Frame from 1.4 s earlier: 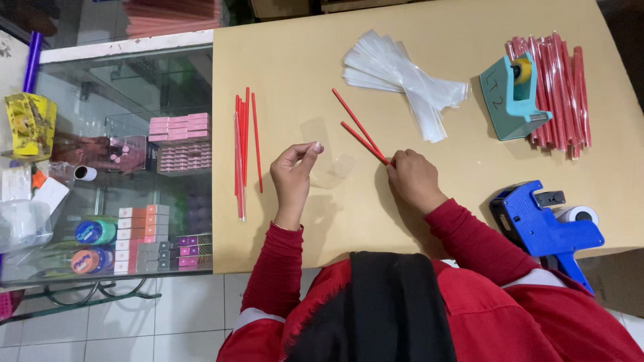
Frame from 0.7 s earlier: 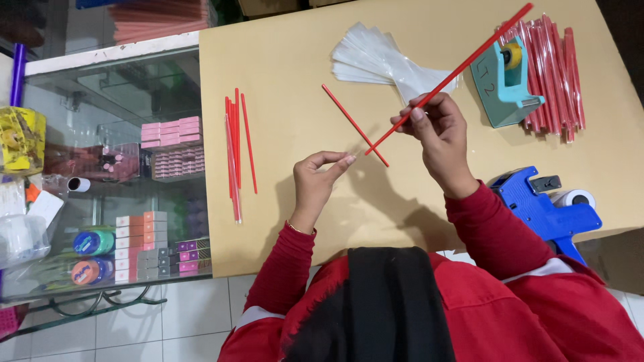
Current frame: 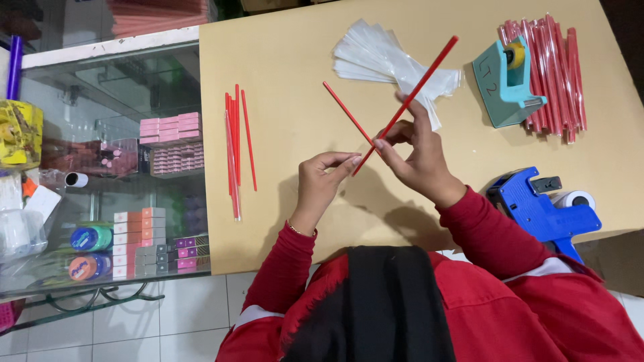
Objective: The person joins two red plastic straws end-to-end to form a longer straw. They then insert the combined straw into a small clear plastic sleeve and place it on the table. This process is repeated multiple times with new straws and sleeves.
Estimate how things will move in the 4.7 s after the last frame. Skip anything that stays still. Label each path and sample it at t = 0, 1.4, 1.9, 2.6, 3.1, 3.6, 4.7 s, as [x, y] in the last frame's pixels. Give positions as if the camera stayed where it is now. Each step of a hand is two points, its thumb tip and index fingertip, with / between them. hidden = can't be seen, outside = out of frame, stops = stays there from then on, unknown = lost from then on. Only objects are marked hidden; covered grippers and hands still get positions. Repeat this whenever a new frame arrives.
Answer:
red plastic straw: [404, 106] [330, 178] [333, 177] [334, 175] [334, 175] [346, 177] [367, 147]
red plastic straw: [353, 120] [350, 126] [428, 105] [441, 115] [441, 121] [450, 107] [370, 146]
clear plastic sleeve: [347, 171] [327, 178] [330, 177] [332, 175] [332, 175] [344, 177] [364, 147]
left hand: [361, 160]/[359, 156] [335, 155]/[335, 152] [339, 153]/[339, 154] [342, 156]/[340, 155] [342, 157]/[339, 155] [353, 165]/[354, 161] [373, 121]/[373, 121]
right hand: [378, 142]/[401, 94] [389, 147]/[398, 149] [528, 80]/[508, 89] [553, 79]/[526, 93] [562, 86]/[532, 97] [556, 33]/[531, 57] [380, 133]/[385, 123]

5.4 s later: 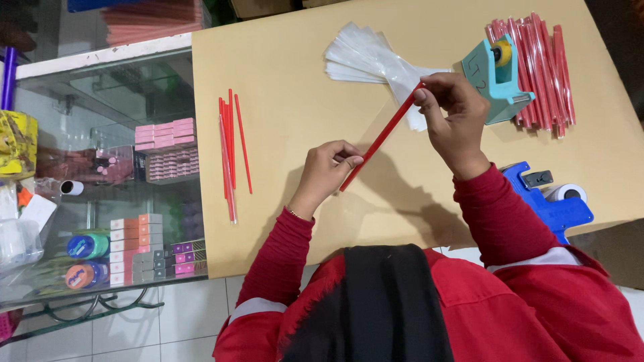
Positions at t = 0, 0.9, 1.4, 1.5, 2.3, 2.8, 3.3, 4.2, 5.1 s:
red plastic straw: [381, 138] [381, 138] [378, 135] [379, 138] [371, 154] [361, 163] [351, 163] [359, 161] [358, 161]
red plastic straw: [383, 138] [383, 138] [380, 135] [381, 138] [371, 153] [361, 162] [351, 162] [359, 160] [358, 160]
clear plastic sleeve: [378, 136] [379, 136] [376, 132] [377, 135] [370, 150] [361, 160] [351, 159] [359, 159] [359, 159]
left hand: [361, 159]/[360, 154] [352, 158]/[356, 155] [342, 155]/[344, 151] [347, 160]/[349, 155] [336, 163]/[338, 158] [331, 166]/[329, 162] [317, 159]/[316, 156] [342, 160]/[339, 160] [343, 162]/[343, 159]
right hand: [419, 87]/[424, 80] [436, 80]/[435, 69] [411, 115]/[421, 100] [411, 111]/[422, 102] [399, 141]/[397, 134] [388, 157]/[390, 155] [384, 158]/[386, 156] [379, 158]/[384, 154] [372, 157]/[376, 156]

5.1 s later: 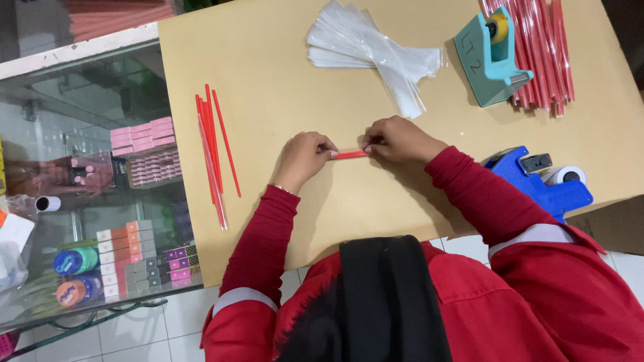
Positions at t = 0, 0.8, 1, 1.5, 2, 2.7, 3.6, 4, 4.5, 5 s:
red plastic straw: [349, 155] [350, 155] [348, 155] [349, 153] [356, 157] [356, 155] [352, 153] [352, 152] [369, 154] [371, 163]
red plastic straw: [349, 154] [350, 154] [348, 154] [349, 152] [356, 156] [356, 154] [352, 152] [352, 151] [370, 152] [372, 162]
clear plastic sleeve: [349, 153] [350, 154] [348, 155] [349, 152] [356, 156] [356, 154] [352, 152] [352, 152] [370, 153] [371, 163]
left hand: [333, 157]/[333, 154] [335, 158]/[327, 156] [333, 157]/[326, 159] [333, 157]/[331, 158] [339, 156]/[339, 156] [338, 157]/[334, 155] [326, 154]/[330, 154] [324, 156]/[329, 156] [333, 151]/[338, 144] [357, 185]/[362, 181]
right hand: [364, 150]/[368, 149] [373, 151]/[372, 146] [370, 161]/[370, 152] [371, 150]/[372, 149] [371, 156]/[371, 151] [374, 153]/[373, 149] [374, 150]/[375, 152] [373, 151]/[373, 148] [379, 146]/[374, 144] [368, 158]/[372, 162]

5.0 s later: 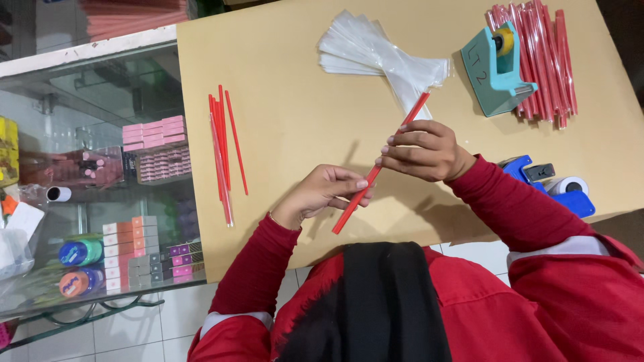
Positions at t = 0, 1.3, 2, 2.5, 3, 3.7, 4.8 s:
red plastic straw: [380, 164] [372, 145] [368, 139] [361, 124] [355, 124] [358, 127] [362, 131]
red plastic straw: [381, 163] [374, 146] [370, 139] [364, 125] [358, 124] [360, 127] [365, 131]
clear plastic sleeve: [380, 164] [373, 146] [369, 139] [362, 124] [356, 124] [359, 127] [363, 131]
left hand: [366, 185]/[370, 183] [367, 169]/[366, 163] [366, 164]/[363, 159] [364, 157]/[360, 149] [359, 156]/[356, 149] [358, 160]/[355, 151] [369, 173]/[361, 149]
right hand: [379, 158]/[382, 162] [524, 78]/[526, 81] [526, 102]/[522, 103] [411, 131]/[408, 130] [366, 140]/[363, 142] [362, 142]/[363, 146] [356, 159]/[360, 143]

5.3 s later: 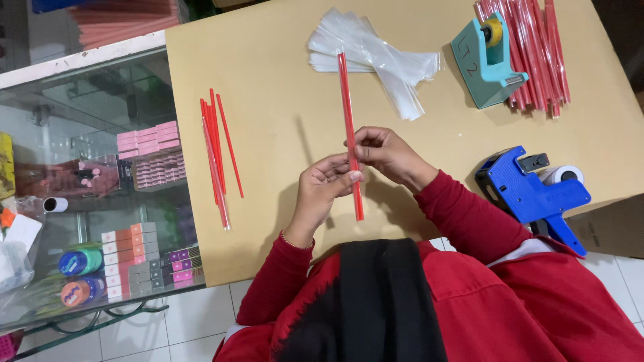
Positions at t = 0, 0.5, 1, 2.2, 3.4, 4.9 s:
red plastic straw: [349, 136] [354, 133] [373, 101] [375, 102] [335, 74] [354, 86]
red plastic straw: [352, 136] [357, 133] [376, 101] [378, 103] [338, 74] [357, 86]
clear plastic sleeve: [350, 136] [355, 133] [374, 101] [376, 103] [336, 74] [355, 86]
left hand: [362, 173]/[355, 152] [357, 172]/[345, 148] [359, 174]/[363, 169] [357, 178]/[357, 175] [350, 166]/[346, 158] [359, 175]/[358, 169]
right hand: [351, 148]/[351, 146] [352, 143]/[350, 141] [364, 117]/[366, 115] [516, 67]/[516, 72] [390, 143]/[388, 137] [347, 159]/[347, 156]

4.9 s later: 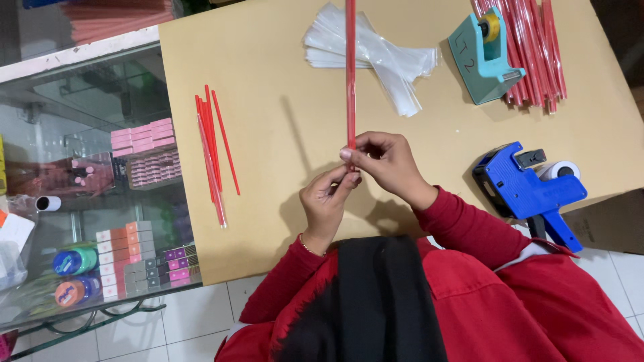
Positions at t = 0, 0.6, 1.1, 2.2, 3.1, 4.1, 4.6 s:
red plastic straw: [350, 82] [345, 81] [355, 86] [376, 88] [355, 148] [358, 156] [357, 153]
red plastic straw: [353, 82] [348, 81] [358, 86] [379, 88] [357, 148] [360, 156] [359, 153]
clear plastic sleeve: [351, 82] [346, 81] [356, 86] [377, 88] [355, 148] [358, 156] [357, 153]
left hand: [356, 172]/[354, 166] [360, 177]/[354, 159] [351, 171]/[352, 167] [354, 177]/[331, 147] [360, 146]/[355, 136] [362, 152]/[361, 140] [362, 147]/[361, 137]
right hand: [344, 155]/[344, 152] [345, 170]/[347, 148] [352, 139]/[356, 152] [361, 124]/[360, 145] [359, 138]/[367, 102] [357, 134]/[359, 120] [360, 131]/[366, 113]

